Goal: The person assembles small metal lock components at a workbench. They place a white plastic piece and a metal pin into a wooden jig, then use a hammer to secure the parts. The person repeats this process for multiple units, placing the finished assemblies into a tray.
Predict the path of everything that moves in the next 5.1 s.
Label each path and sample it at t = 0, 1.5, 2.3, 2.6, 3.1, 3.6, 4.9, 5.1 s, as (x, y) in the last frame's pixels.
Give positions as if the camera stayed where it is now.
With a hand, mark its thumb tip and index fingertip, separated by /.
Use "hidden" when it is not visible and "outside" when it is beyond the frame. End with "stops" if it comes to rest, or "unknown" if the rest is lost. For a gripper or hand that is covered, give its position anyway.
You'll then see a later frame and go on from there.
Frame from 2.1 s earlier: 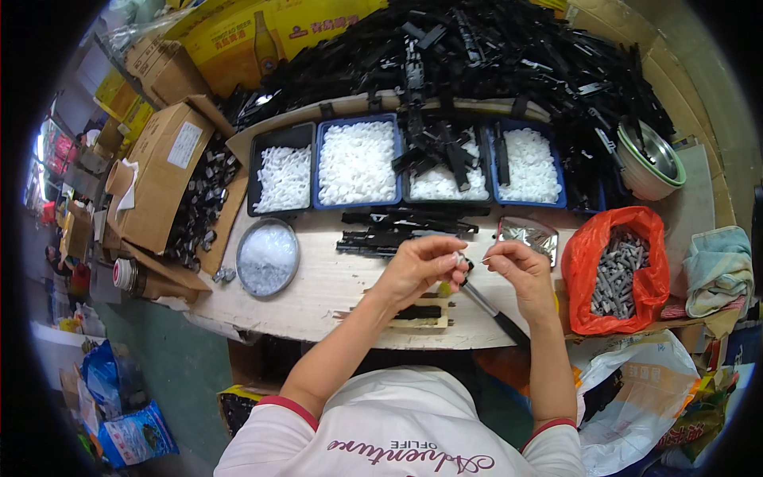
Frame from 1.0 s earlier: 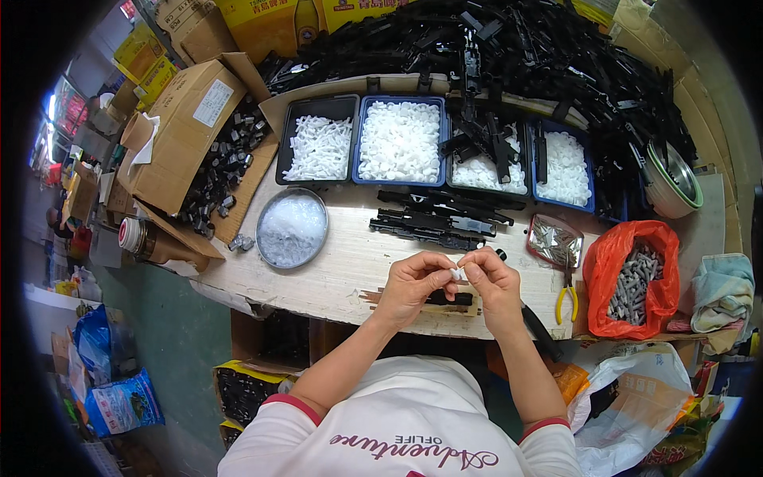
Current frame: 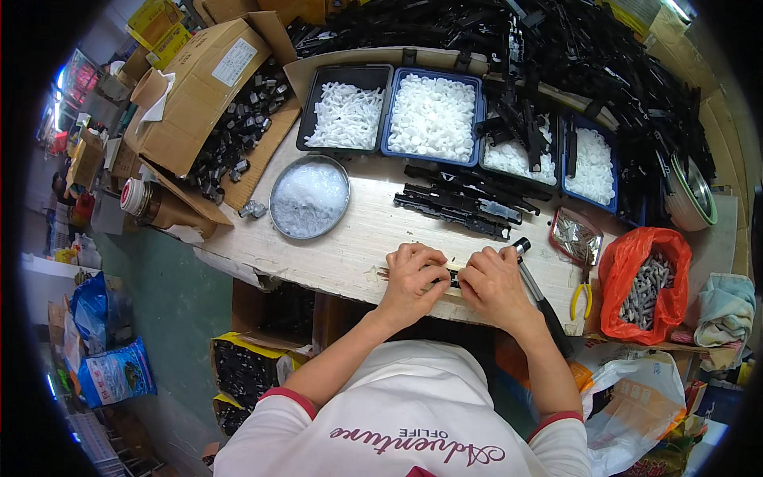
white plastic lever: hidden hidden (354, 105) (363, 100) (314, 213) (318, 211) (443, 275) (448, 276)
grey plastic slider: hidden hidden (659, 276) (664, 276) (660, 268) (612, 259) (483, 285) (492, 286)
left hand: (443, 285)/(444, 280) (361, 134)/(362, 122) (348, 97)/(347, 98) (363, 104)/(363, 102) (313, 211)/(307, 213) (316, 213)/(313, 211) (446, 286)/(451, 269) (453, 286)/(455, 268)
right hand: (465, 284)/(466, 280) (636, 278)/(643, 265) (659, 276)/(658, 273) (662, 277)/(663, 270) (658, 272)/(660, 262) (604, 268)/(607, 255) (497, 284)/(496, 283) (504, 287)/(505, 290)

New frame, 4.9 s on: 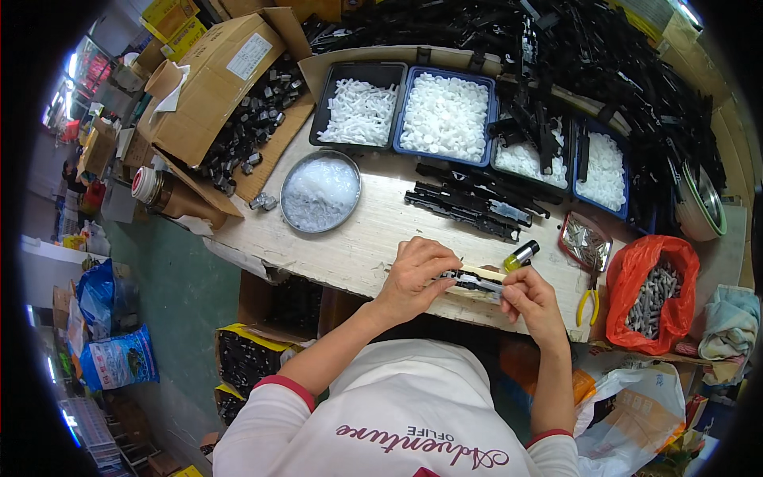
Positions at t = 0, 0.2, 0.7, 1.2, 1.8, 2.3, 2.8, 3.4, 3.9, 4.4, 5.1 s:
small mallet with yellow and black head: (542, 295) (542, 295) (542, 295) (542, 295) (542, 295) (542, 295) (542, 295) (542, 295) (544, 299) (546, 301) (545, 332)
long black plastic cover: hidden hidden hidden hidden (486, 223) (510, 242) (488, 277) (476, 283) (473, 283) (465, 277) (465, 277)
left hand: (453, 285)/(459, 269) (460, 286)/(463, 268) (460, 286)/(464, 268) (458, 288)/(463, 284) (456, 288)/(462, 285) (466, 281)/(466, 256) (452, 289)/(469, 267) (431, 289)/(463, 276) (431, 290)/(462, 279) (423, 288)/(464, 279) (437, 286)/(468, 282)
right hand: (504, 286)/(503, 285) (511, 289)/(512, 292) (498, 288)/(501, 289) (496, 285)/(505, 287) (496, 256)/(504, 252) (505, 253)/(504, 245) (502, 285)/(497, 279) (535, 283)/(538, 282) (530, 287)/(536, 276) (530, 291)/(534, 277) (508, 306)/(514, 299)

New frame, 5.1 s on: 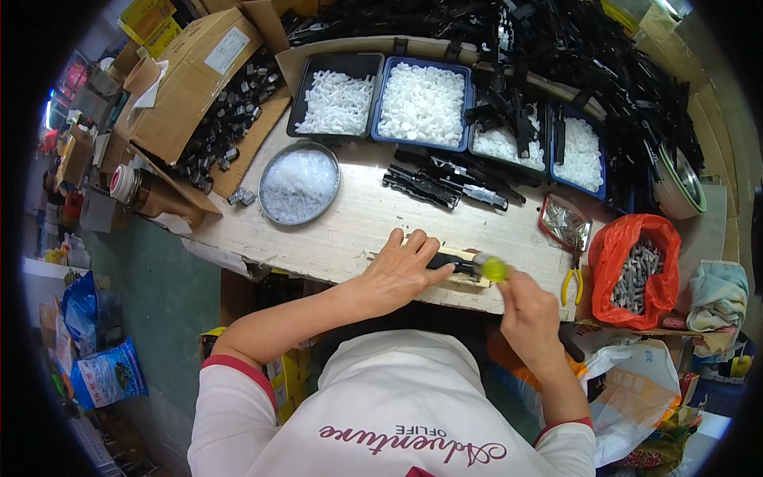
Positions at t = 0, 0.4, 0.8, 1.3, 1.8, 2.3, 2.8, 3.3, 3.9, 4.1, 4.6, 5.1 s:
small mallet with yellow and black head: (533, 310) (528, 303) (508, 273) (493, 271) (533, 288) stops
yellow-handled pliers: (573, 279) (573, 279) (573, 279) (573, 279) (561, 277) (547, 275) (460, 282) (444, 301) (564, 267) (567, 266) stops
long black plastic housing: (451, 267) (451, 267) (451, 267) (451, 267) (457, 254) (414, 262) (402, 267) (374, 311) hidden hidden hidden hidden
long black plastic cover: (449, 262) (449, 262) (449, 262) (449, 262) (459, 251) (416, 259) (403, 263) (374, 309) hidden hidden hidden hidden
left hand: (420, 271)/(452, 265) (413, 263)/(444, 232) (414, 266)/(430, 226) (401, 275)/(394, 230) (441, 264)/(458, 240) (428, 243)/(432, 223) (427, 263)/(428, 244) (396, 278)/(410, 286) (250, 231)/(241, 221) (247, 197)/(240, 185) (251, 212)/(248, 197) (248, 214)/(247, 199)
right hand: (494, 286)/(500, 279) (490, 279)/(499, 283) (468, 245)/(478, 249) (451, 242)/(461, 246) (546, 271)/(555, 259) (533, 275)/(537, 277) (450, 291)/(459, 282) (438, 313)/(448, 303) (553, 264)/(561, 270) (562, 263)/(571, 268) (520, 178)/(520, 168) (502, 123)/(500, 109)

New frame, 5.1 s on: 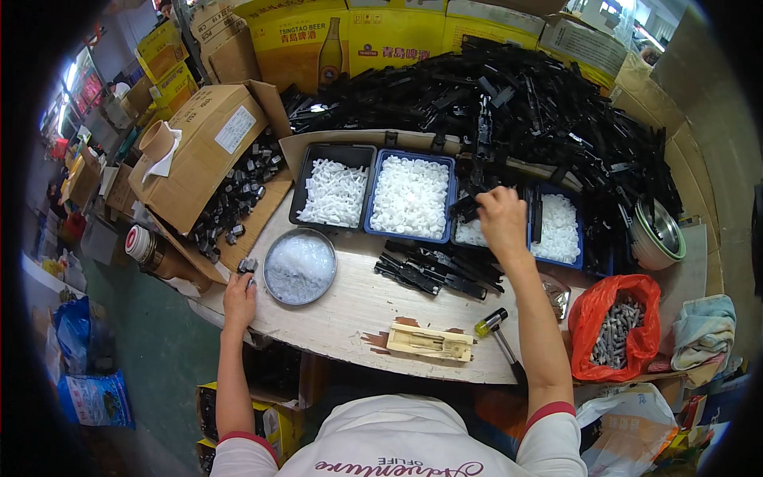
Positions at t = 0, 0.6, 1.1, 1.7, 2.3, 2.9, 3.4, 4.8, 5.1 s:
long black plastic housing: hidden (530, 206) (432, 344) (424, 345) (436, 343) stops
small silver-grey end cap: (250, 279) (269, 298) (358, 326) (395, 337) (409, 337) (407, 337) (403, 337) (403, 337) hidden
round white plastic piece: hidden hidden hidden hidden hidden hidden hidden (435, 292) (410, 322)
left hand: (251, 288)/(250, 274) (263, 299)/(266, 285) (352, 328)/(357, 316) (395, 335)/(398, 331) (405, 332)/(404, 331) (405, 334)/(405, 331) (406, 212)/(393, 206) (426, 296)/(437, 282) (423, 326)/(432, 314)
right hand: (482, 210)/(479, 197) (523, 204)/(520, 190) (411, 335)/(413, 332) (439, 323)/(440, 311) (451, 329)/(453, 321) (553, 328)/(562, 318) (555, 303)/(559, 296) (482, 319)/(480, 314) (448, 332)/(446, 327)

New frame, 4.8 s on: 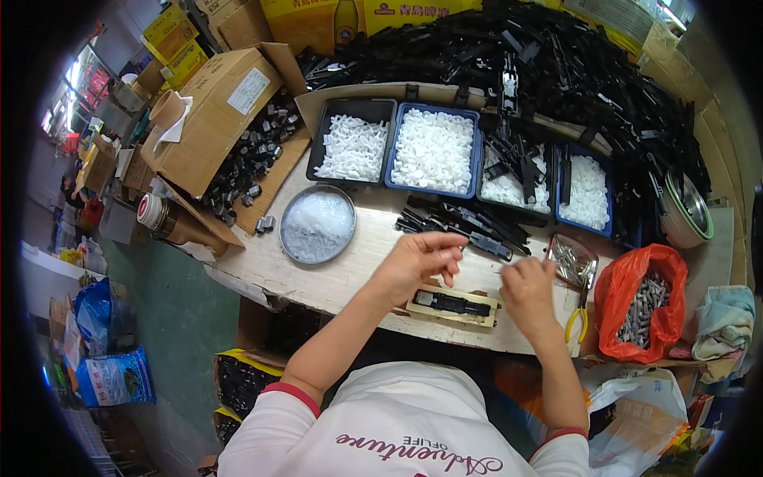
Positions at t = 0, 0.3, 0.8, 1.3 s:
round white plastic piece: (459, 250) (433, 282) (430, 287) (445, 298)
left hand: (450, 254)/(462, 240) (446, 286)/(456, 274) (441, 292)/(453, 283) (444, 301)/(455, 288)
right hand: (507, 282)/(505, 277) (472, 295)/(470, 289) (469, 301)/(467, 296) (464, 305)/(461, 298)

